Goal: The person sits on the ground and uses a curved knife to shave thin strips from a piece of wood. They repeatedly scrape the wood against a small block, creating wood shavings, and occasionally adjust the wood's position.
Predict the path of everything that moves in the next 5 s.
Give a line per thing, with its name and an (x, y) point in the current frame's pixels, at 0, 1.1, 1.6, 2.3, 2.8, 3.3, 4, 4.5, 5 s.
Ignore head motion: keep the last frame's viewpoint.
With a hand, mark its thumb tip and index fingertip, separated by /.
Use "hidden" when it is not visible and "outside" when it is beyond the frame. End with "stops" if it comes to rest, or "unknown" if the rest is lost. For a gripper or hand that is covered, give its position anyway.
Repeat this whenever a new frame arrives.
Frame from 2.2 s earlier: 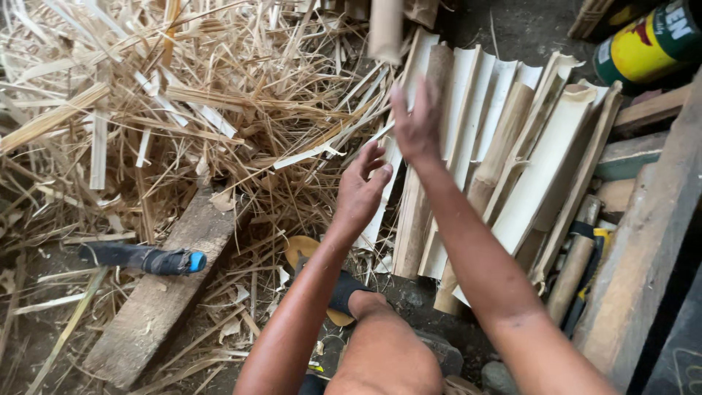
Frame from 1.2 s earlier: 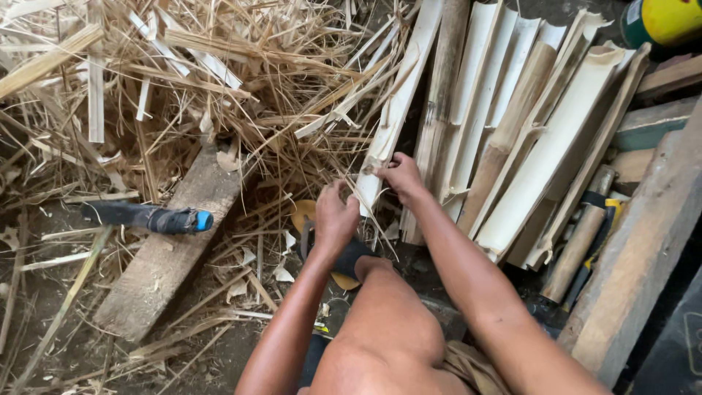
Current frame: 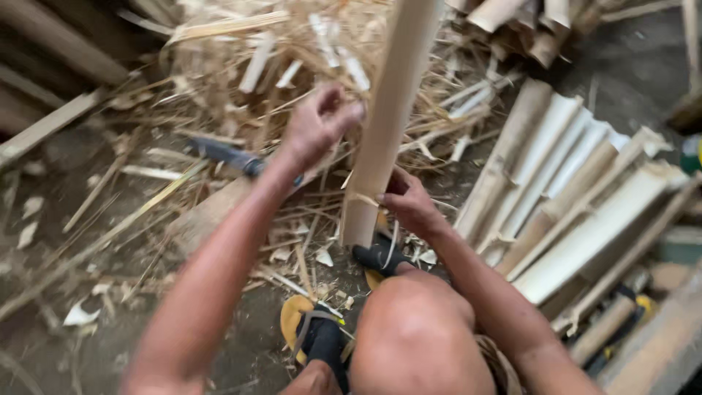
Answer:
split bamboo piece: (389, 110) outside outside outside outside outside outside outside outside
long knife with black and blue handle: (236, 158) (245, 203) (236, 205) (207, 179) (240, 197) (263, 225) (181, 245) (164, 240) (145, 240)
left hand: (360, 107)/(348, 94) outside outside outside outside outside outside outside outside
right hand: (379, 199)/(372, 167) (268, 243)/(275, 219) (255, 248)/(259, 235) (230, 235)/(241, 227) (271, 242)/(279, 234) (282, 264)/(285, 244) (225, 300)/(231, 277) (214, 298)/(221, 284) (202, 297)/(209, 277)

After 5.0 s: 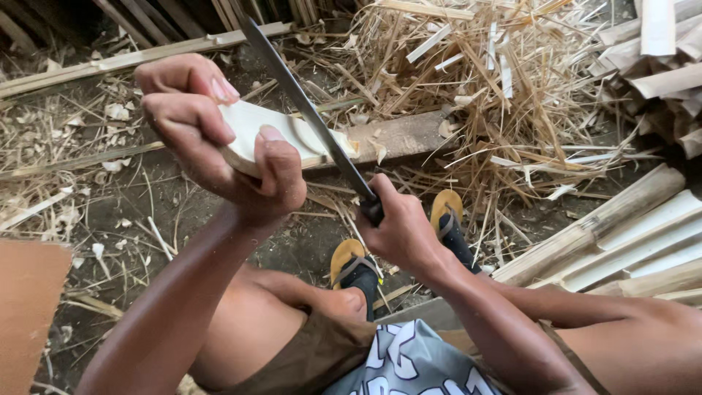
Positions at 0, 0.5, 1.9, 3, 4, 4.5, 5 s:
split bamboo piece: (287, 136) (273, 140) (201, 107) (210, 104) (264, 117) (310, 143) (314, 148)
long knife with black and blue handle: (329, 143) (324, 151) (321, 154) (351, 168) (385, 180) (346, 145) (333, 121)
left hand: (270, 136)/(221, 123) (239, 131)/(198, 125) (104, 57)/(64, 23) (103, 79)/(62, 32) (195, 93)/(156, 36) (265, 149)/(230, 102) (276, 170)/(245, 120)
right hand: (358, 210)/(372, 196) (355, 209)/(368, 200) (342, 206)/(348, 198) (350, 187)/(354, 177) (386, 212)/(396, 204) (368, 217)/(384, 211) (366, 210)/(382, 197)

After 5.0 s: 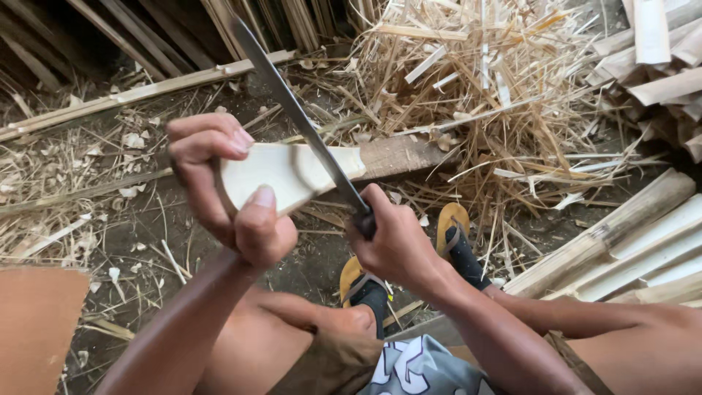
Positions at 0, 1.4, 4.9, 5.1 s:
split bamboo piece: (291, 173) (269, 163) (263, 124) (249, 122)
long knife with black and blue handle: (318, 148) (338, 166) (364, 190) (365, 175)
left hand: (260, 192)/(234, 154) (229, 164)/(187, 126) (169, 78)/(164, 64) (144, 87)/(135, 72)
right hand: (351, 226)/(365, 213) (358, 214)/(365, 204) (368, 209)/(374, 203) (373, 205)/(378, 206)

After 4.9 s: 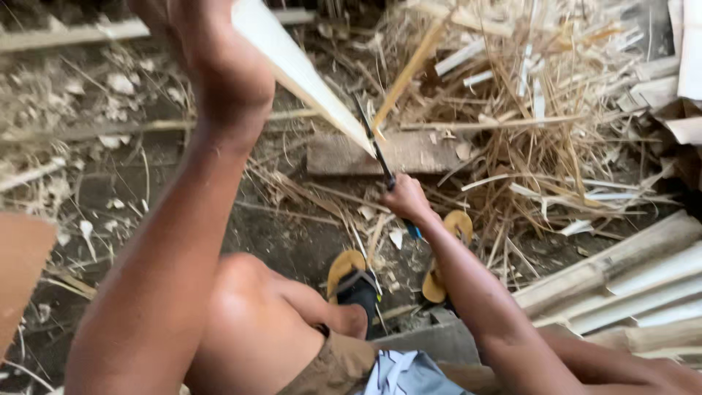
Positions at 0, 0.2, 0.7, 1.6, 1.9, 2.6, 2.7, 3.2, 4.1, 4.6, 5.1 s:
split bamboo piece: (296, 68) (281, 62) (264, 70) (279, 70) (326, 90) (265, 85) (256, 82) (271, 70) (277, 86) (264, 78) (254, 85)
long knife with black and blue handle: (383, 162) (387, 147) (392, 169) (405, 179) (362, 137) (386, 167) (369, 162) (401, 176) (388, 165) (407, 161) (399, 169)
left hand: outside outside outside outside (188, 24)/(257, 27) (84, 23)/outside (81, 23)/outside (100, 15)/(200, 22) (75, 27)/(207, 43) (46, 9)/(177, 18) (47, 8)/(149, 2)
right hand: (383, 183)/(390, 178) (390, 180)/(395, 183) (394, 192)/(400, 188) (401, 215)/(410, 212) (382, 206)/(392, 196) (386, 197)/(390, 192) (377, 201)/(382, 193) (400, 200)/(404, 206) (392, 192)/(390, 199) (406, 180)/(407, 186) (403, 183)/(405, 192)

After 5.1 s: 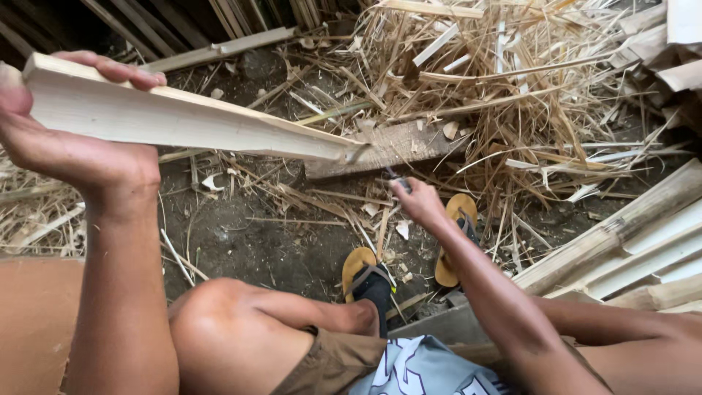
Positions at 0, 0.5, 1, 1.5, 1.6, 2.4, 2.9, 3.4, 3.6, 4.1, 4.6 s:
split bamboo piece: (208, 123) (225, 119) (232, 105) (216, 97) (206, 98) (219, 108) (233, 99) (216, 98) (210, 103) (201, 111) (197, 119)
long knife with black and blue handle: (385, 170) (393, 172) (309, 162) (351, 178) (368, 161) (332, 162) (314, 158) (359, 156) (361, 158) (357, 160) (353, 163)
left hand: (3, 97)/(95, 71) (64, 77)/(101, 40) (175, 67)/(141, 58) (146, 56)/(97, 31) (120, 49)/(78, 25) (149, 42)/(50, 37) (122, 22)/(60, 29) (82, 14)/(35, 23) (66, 17)/(6, 21) (49, 30)/outside (53, 49)/(11, 50)
right hand: (390, 183)/(396, 191) (400, 194)/(407, 199) (352, 214)/(355, 213) (356, 195)/(359, 200) (369, 183)/(374, 191) (357, 206)/(359, 211) (348, 206)/(352, 207) (365, 181)/(370, 187) (369, 181)/(372, 187) (371, 181)/(378, 193) (369, 194)/(375, 203)

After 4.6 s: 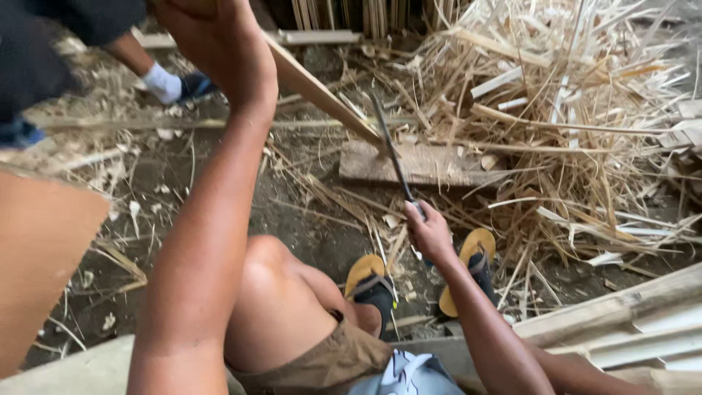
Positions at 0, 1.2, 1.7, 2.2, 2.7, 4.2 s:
split bamboo piece: (305, 86) hidden (351, 52) (305, 83) (309, 108) (306, 99)
long knife with black and blue handle: (400, 173) (425, 198) (421, 211) (440, 191) (435, 141) (409, 157)
right hand: (408, 206)/(409, 217) (430, 217)/(425, 230) (416, 250)/(424, 245) (424, 229)/(435, 226) (418, 182)/(430, 178) (401, 193)/(406, 189)

